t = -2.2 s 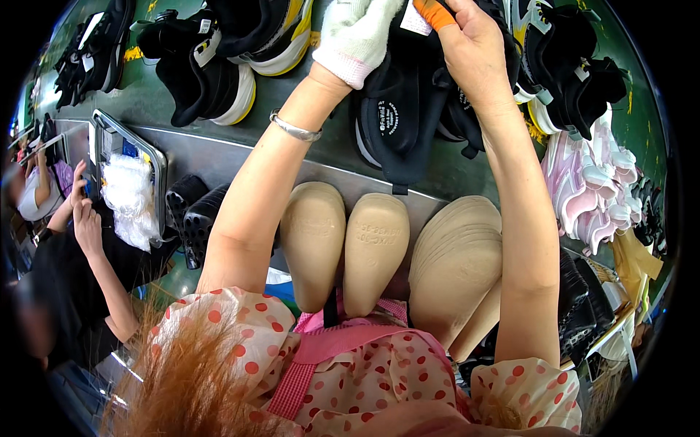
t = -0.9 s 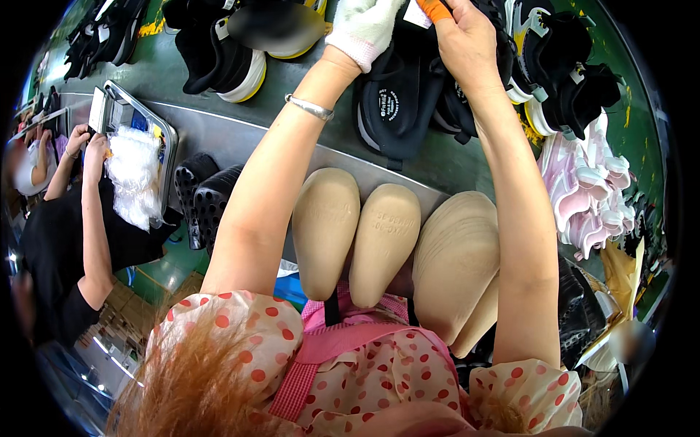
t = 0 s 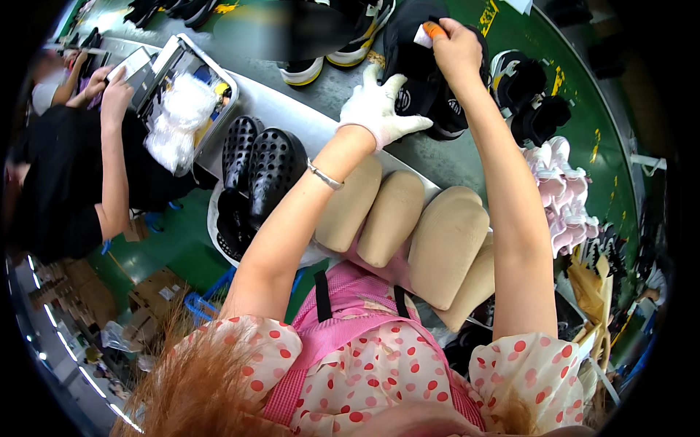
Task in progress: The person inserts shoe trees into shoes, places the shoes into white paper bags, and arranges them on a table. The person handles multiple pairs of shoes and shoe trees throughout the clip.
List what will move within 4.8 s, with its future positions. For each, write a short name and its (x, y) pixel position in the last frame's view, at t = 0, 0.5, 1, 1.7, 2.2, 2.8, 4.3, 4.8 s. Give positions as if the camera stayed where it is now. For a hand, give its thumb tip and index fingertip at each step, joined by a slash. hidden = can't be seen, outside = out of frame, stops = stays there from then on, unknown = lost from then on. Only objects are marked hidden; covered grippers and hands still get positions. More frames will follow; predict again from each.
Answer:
black sneaker: (412, 60) (231, 77) (171, 107) (167, 114) (187, 111) (198, 106) (462, 98) (462, 98)
beige shoe tree: (350, 204) (350, 204) (350, 204) (350, 204) (350, 204) (350, 204) (350, 204) (348, 235)
left hand: (425, 124)/(403, 80) (240, 155)/(216, 141) (194, 175)/(174, 169) (188, 180)/(171, 174) (198, 183)/(178, 175) (205, 187)/(184, 175) (417, 128)/(413, 99) (350, 177)/(362, 180)
right hand: (432, 23)/(438, 19) outside (214, 23)/(224, 31) (207, 34)/(210, 41) (231, 34)/(229, 40) (244, 27)/(245, 35) (486, 131)/(486, 108) (359, 225)/(367, 197)

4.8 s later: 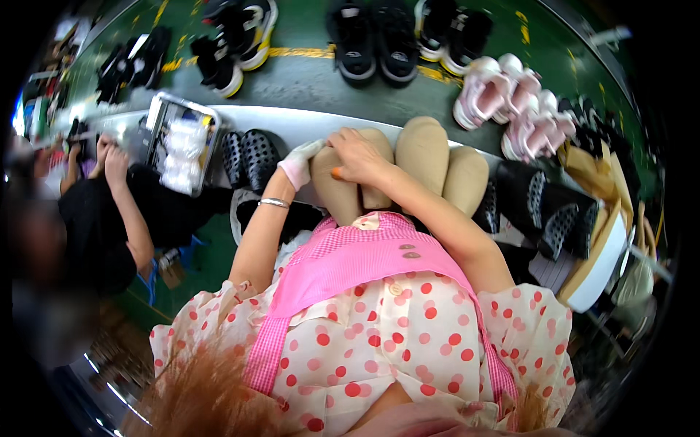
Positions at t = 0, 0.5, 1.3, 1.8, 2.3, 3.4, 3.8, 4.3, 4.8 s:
beige shoe tree: (335, 184) (349, 142) (479, 163) (552, 230) (470, 131) (421, 77) (406, 57) (388, 36) (400, 38)
white paper bag: hidden (610, 264) (601, 259) (627, 248) (467, 231) (433, 179) (436, 133) (428, 121) (387, 196)
left hand: (321, 141)/(333, 141) (300, 98)/(305, 98) (467, 158)/(466, 147) (569, 207)/(567, 201) (448, 118)/(473, 101) (412, 74)/(437, 78) (437, 104)/(456, 88) (404, 58)/(420, 56) (391, 29)/(405, 22)
right hand: (335, 170)/(332, 146) (363, 119)/(368, 99) (595, 254)/(595, 256) (663, 230)/(667, 222) (511, 144)/(502, 133) (466, 122)/(465, 118) (449, 59)/(441, 39) (433, 81)/(431, 57) (446, 212)/(403, 206)

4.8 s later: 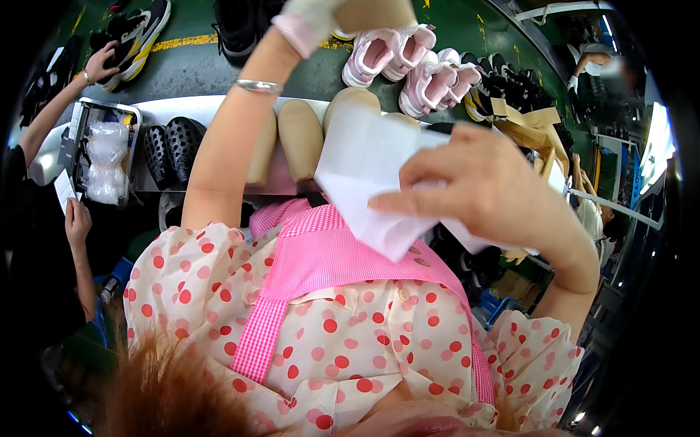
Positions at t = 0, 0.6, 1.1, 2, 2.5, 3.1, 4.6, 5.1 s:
beige shoe tree: (374, 11) (391, 35) (405, 57) hidden hidden hidden hidden hidden
white paper bag: (383, 175) (440, 112) (419, 89) (369, 147) (405, 99) (414, 126) (379, 80) (290, 66)
left hand: (366, 0)/outside (354, 123)/(381, 116) (406, 115)/(418, 98) (398, 71)/(395, 49) (415, 91)/(394, 67) (385, 50)/(389, 32) (345, 79)/(361, 58) (280, 81)/(283, 59)
right hand: (447, 186)/(406, 184) (504, 34)/(500, 6) (403, 106)/(450, 62) (384, 154)/(408, 98) (415, 113)/(452, 75) (440, 139)/(413, 117) (451, 107)/(429, 86) (348, 119)/(363, 75)

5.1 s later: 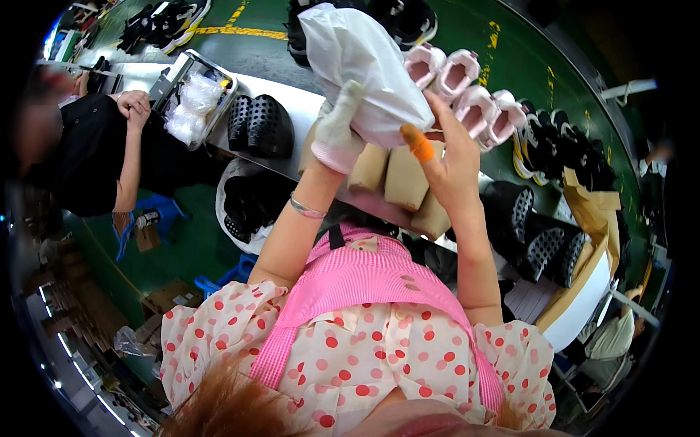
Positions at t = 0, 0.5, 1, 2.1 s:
black sneaker: (300, 33) (300, 33) (299, 16) (285, 33)
white paper bag: (366, 74) (346, 64) (382, 46) (287, 31)
left hand: (354, 84)/(364, 69) (299, 30)/(333, 26) (314, 43)/(310, 41) (282, 33)/(280, 28)
right hand: (404, 133)/(429, 99) (369, 90)/(395, 72) (392, 59)/(412, 51) (288, 43)/(300, 27)

